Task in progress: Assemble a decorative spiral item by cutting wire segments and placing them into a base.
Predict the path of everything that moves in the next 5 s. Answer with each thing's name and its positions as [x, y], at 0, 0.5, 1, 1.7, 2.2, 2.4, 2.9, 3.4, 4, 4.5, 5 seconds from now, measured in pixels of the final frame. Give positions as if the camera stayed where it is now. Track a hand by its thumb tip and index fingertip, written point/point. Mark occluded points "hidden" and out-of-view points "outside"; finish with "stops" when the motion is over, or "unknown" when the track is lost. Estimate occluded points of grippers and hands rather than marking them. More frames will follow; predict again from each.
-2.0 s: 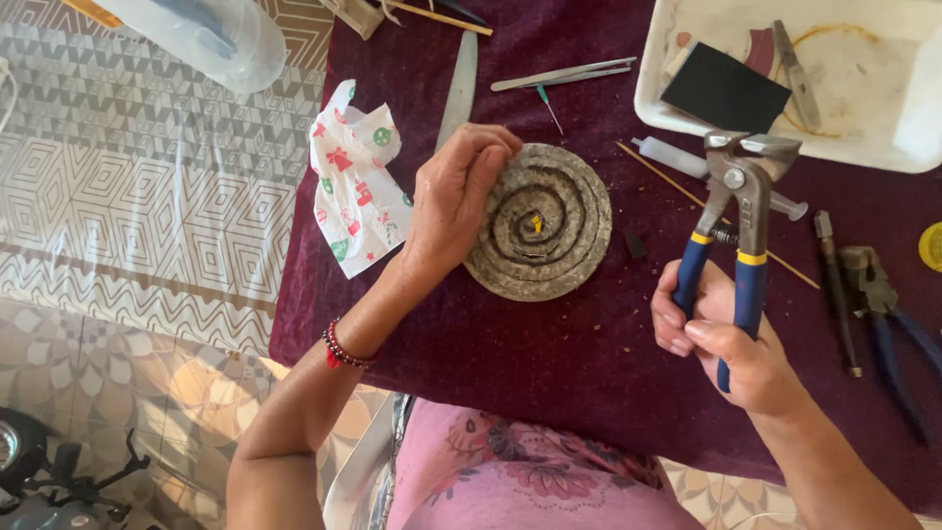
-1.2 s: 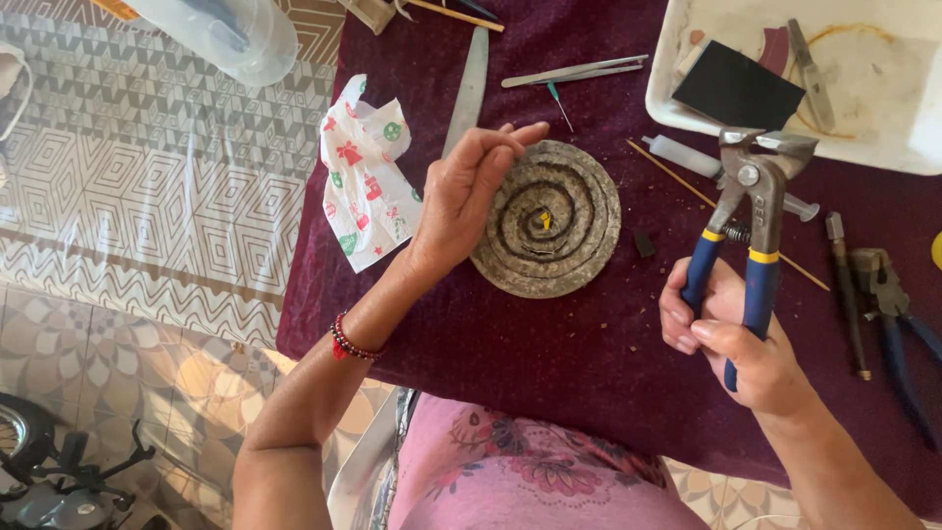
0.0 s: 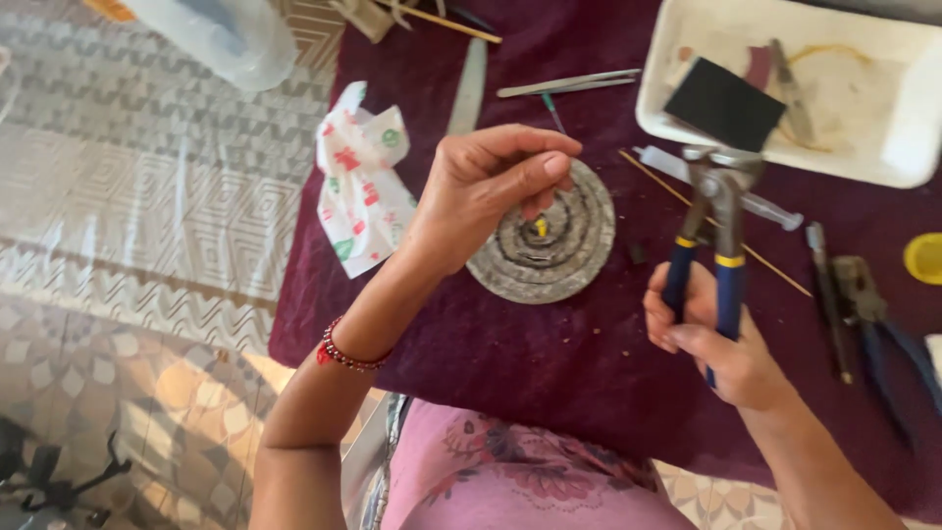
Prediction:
blue and yellow handled nippers: [712, 228] [702, 242] [684, 253] [753, 228] [699, 247] [710, 247] [697, 256] [664, 276] [654, 284] stops
tiny dark fragment: hidden [637, 183] [618, 198] [602, 198] [589, 197] [617, 187] [640, 199] [638, 224] [630, 227] stops
left hand: [561, 162]/[576, 152] [625, 185]/[643, 166] [610, 201]/[617, 182] [470, 184]/[468, 182] [577, 209]/[579, 195] [606, 192]/[606, 175] [627, 209]/[630, 198] [629, 231]/[621, 147] [622, 232]/[629, 151] [624, 230]/[636, 160] [620, 236]/[626, 164]
right hand: [670, 329]/[656, 294] [667, 344]/[651, 298] [659, 348]/[641, 311] [688, 323]/[672, 281] [658, 325]/[649, 288] [670, 329]/[658, 283] [672, 337]/[656, 291] [658, 346]/[639, 303] [660, 349]/[642, 310] [663, 342]/[642, 312] [664, 351]/[641, 313]

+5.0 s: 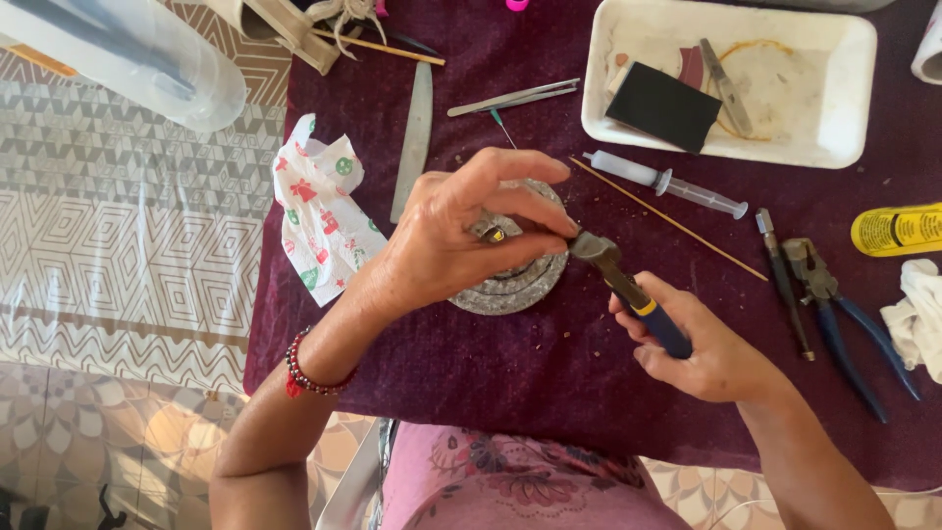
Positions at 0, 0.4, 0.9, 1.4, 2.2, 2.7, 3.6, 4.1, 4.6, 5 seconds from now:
blue and yellow handled nippers: [626, 283] [626, 284] [632, 281] [634, 288] [668, 258] [617, 276] stops
clear plastic syringe: [664, 183] [664, 183] [664, 183] [664, 183] [664, 183] [664, 183] [659, 179] [606, 157] [521, 121] [406, 73]
tiny dark fragment: [573, 238] [573, 240] [580, 240] [560, 232] [452, 200] [460, 195] hidden hidden hidden hidden
left hand: [565, 245]/[560, 176] [568, 245]/[556, 185] [576, 243]/[569, 170] [546, 233]/[524, 167] [445, 208]/[397, 190] [439, 193]/[436, 180] [410, 182]/[410, 171] [415, 216]/[419, 205] [416, 206]/[426, 208] [406, 253]/[412, 253]
right hand: [634, 349]/[608, 313] [635, 349]/[610, 316] [621, 336]/[630, 336] [635, 346]/[625, 330] [662, 315]/[719, 247] [659, 323]/[734, 247] [703, 204]/[700, 180] unknown

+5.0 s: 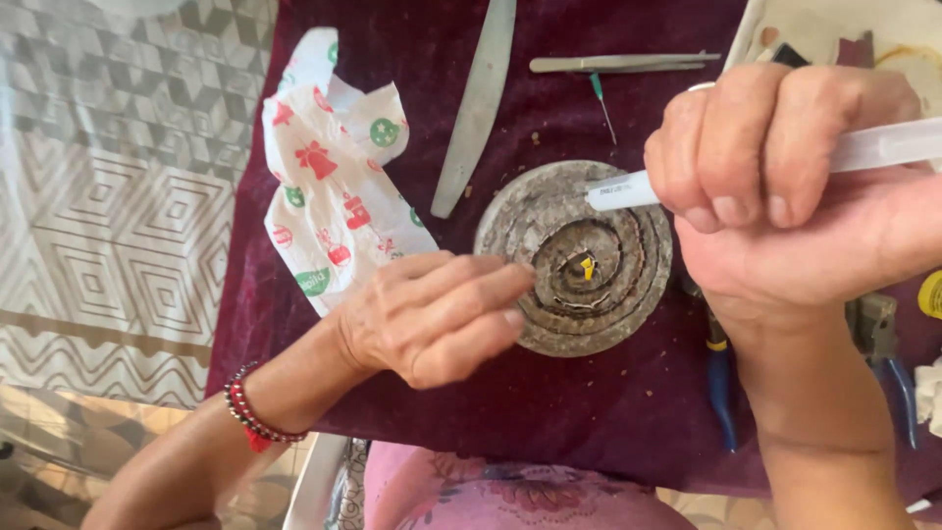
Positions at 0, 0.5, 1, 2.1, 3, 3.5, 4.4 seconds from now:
clear plastic syringe: [795, 162] [712, 155] [698, 151] [670, 158] [657, 166] [646, 172] [885, 127]
left hand: [505, 325]/[509, 320] [524, 415]/[519, 428] [526, 414]/[527, 425] [528, 406]/[531, 415] [533, 398]/[534, 408] [535, 394]/[534, 404] [528, 221]/[510, 203]
right hand: outside/[794, 212] [820, 104]/[766, 123] [817, 63]/[739, 79] [773, 80]/[692, 56] [773, 93]/[680, 36] [759, 103]/[668, 37] [832, 131]/[796, 112]

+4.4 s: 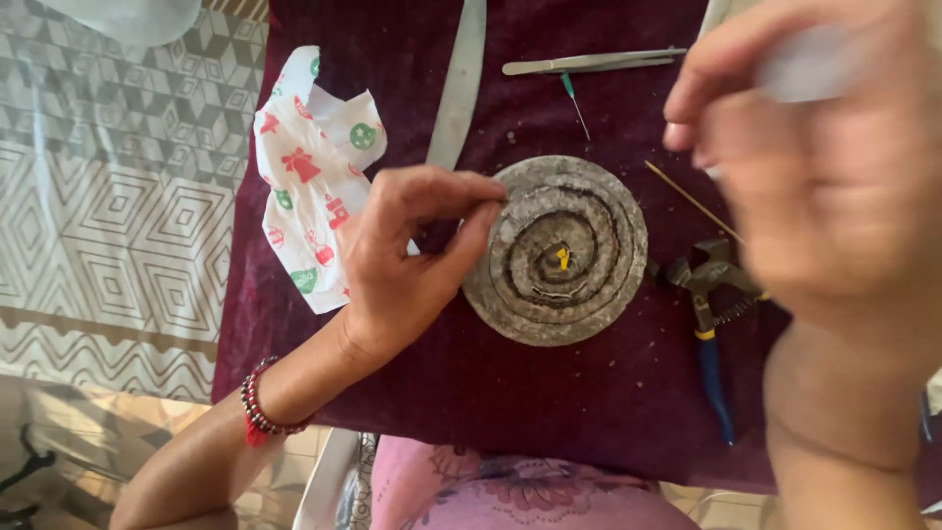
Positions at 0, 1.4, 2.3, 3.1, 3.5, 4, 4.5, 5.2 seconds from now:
clear plastic syringe: [787, 85] [744, 222] [739, 227] [741, 230] [741, 231] [740, 232] [737, 232] [700, 194]
left hand: [489, 203]/[465, 184] [546, 184]/[537, 166] [542, 187]/[542, 155] [533, 189]/[557, 164] [544, 185]/[551, 159] [546, 185]/[552, 167] [513, 191]/[545, 139] [457, 262]/[447, 250]
right hand: [742, 93]/[717, 80] [662, 198]/[681, 181] [659, 197]/[677, 181] [662, 195]/[677, 181] [661, 197]/[678, 181] [661, 198]/[678, 181] [659, 197]/[683, 179] [673, 190]/[697, 182]

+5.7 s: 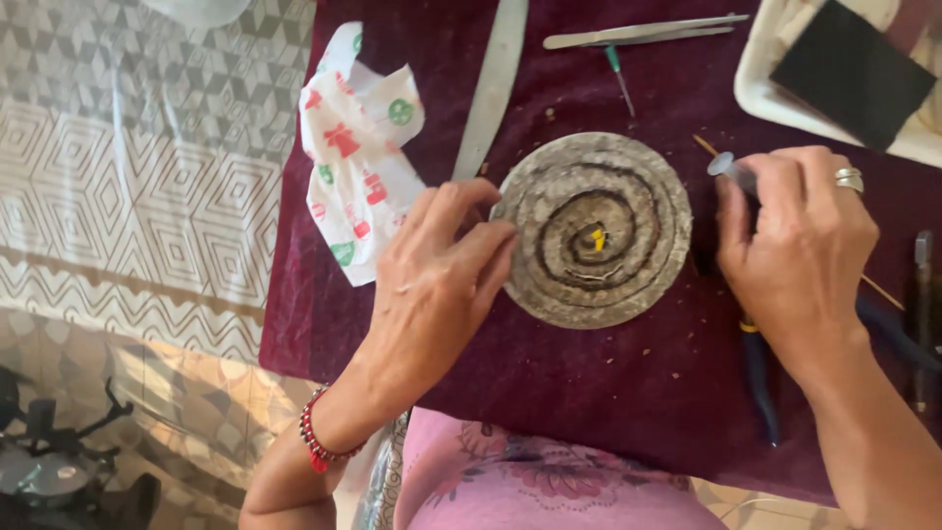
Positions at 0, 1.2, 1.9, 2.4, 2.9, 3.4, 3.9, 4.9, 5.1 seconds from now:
clear plastic syringe: [751, 180] [759, 194] [756, 194] [747, 185] [866, 213] [673, 102] [607, 116] stops
left hand: [513, 233]/[508, 232] [573, 168]/[576, 170] [579, 168]/[585, 168] [456, 146]/[476, 118] [479, 172]/[472, 171] [426, 143]/[446, 135] [414, 133]/[438, 128] [404, 129]/[423, 128] [419, 131]/[419, 143]
right hand: [727, 168]/[747, 171] [720, 173]/[748, 177] [721, 174]/[748, 178] [743, 188]/[745, 173] [850, 225]/[785, 220] [784, 9]/[696, 158] [676, 32]/[622, 131] [688, 49]/[630, 129] [687, 41]/[629, 130]

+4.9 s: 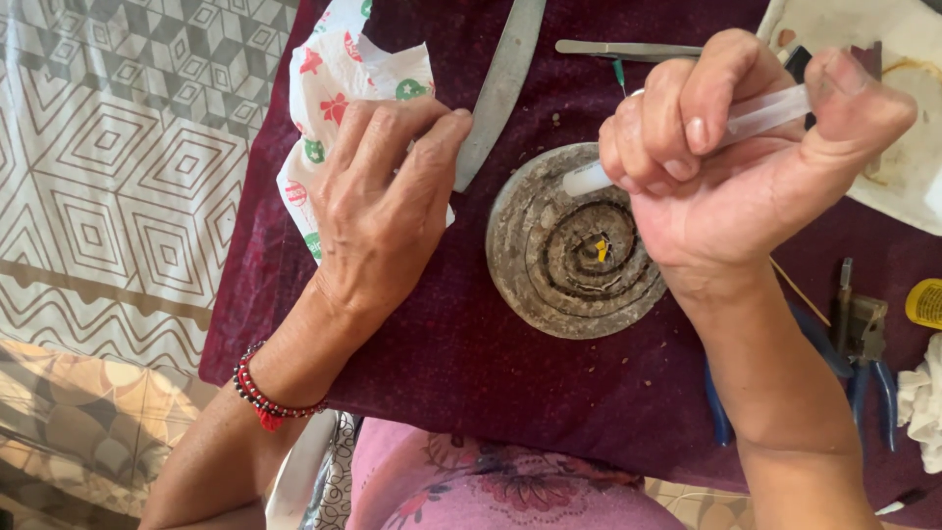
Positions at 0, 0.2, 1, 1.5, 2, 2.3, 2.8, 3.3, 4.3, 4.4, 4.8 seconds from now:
blue and yellow handled nippers: [717, 397] [717, 397] [717, 397] [717, 397] [717, 397] [717, 397] [717, 397] [717, 397] [717, 397] [717, 397] [890, 397]
clear plastic syringe: [706, 135] [709, 136] [710, 149] [682, 156] [728, 142] [805, 126] [923, 216] [777, 237] [801, 217] stops
tiny dark fragment: hidden hidden hidden hidden hidden hidden hidden [544, 231] [580, 265] [581, 266] [568, 268]
left hand: [441, 117]/[464, 118] [458, 121]/[458, 134] [449, 121]/[461, 112] [438, 120]/[460, 116] [441, 121]/[457, 108] [457, 127]/[453, 112] [496, 165]/[500, 162] [530, 228]/[492, 195] [563, 270]/[569, 275] [570, 270]/[562, 269] [555, 270]/[557, 267]
right hand: [871, 73]/[710, 146] [853, 65]/[711, 147] [845, 82]/[709, 165] [783, 102]/[676, 173] [865, 69]/[722, 150] outside/[829, 122] [937, 218]/[887, 165] [774, 238]/[767, 211] [733, 363]/[824, 287] [698, 411]/[828, 305] [779, 383]/[845, 302]

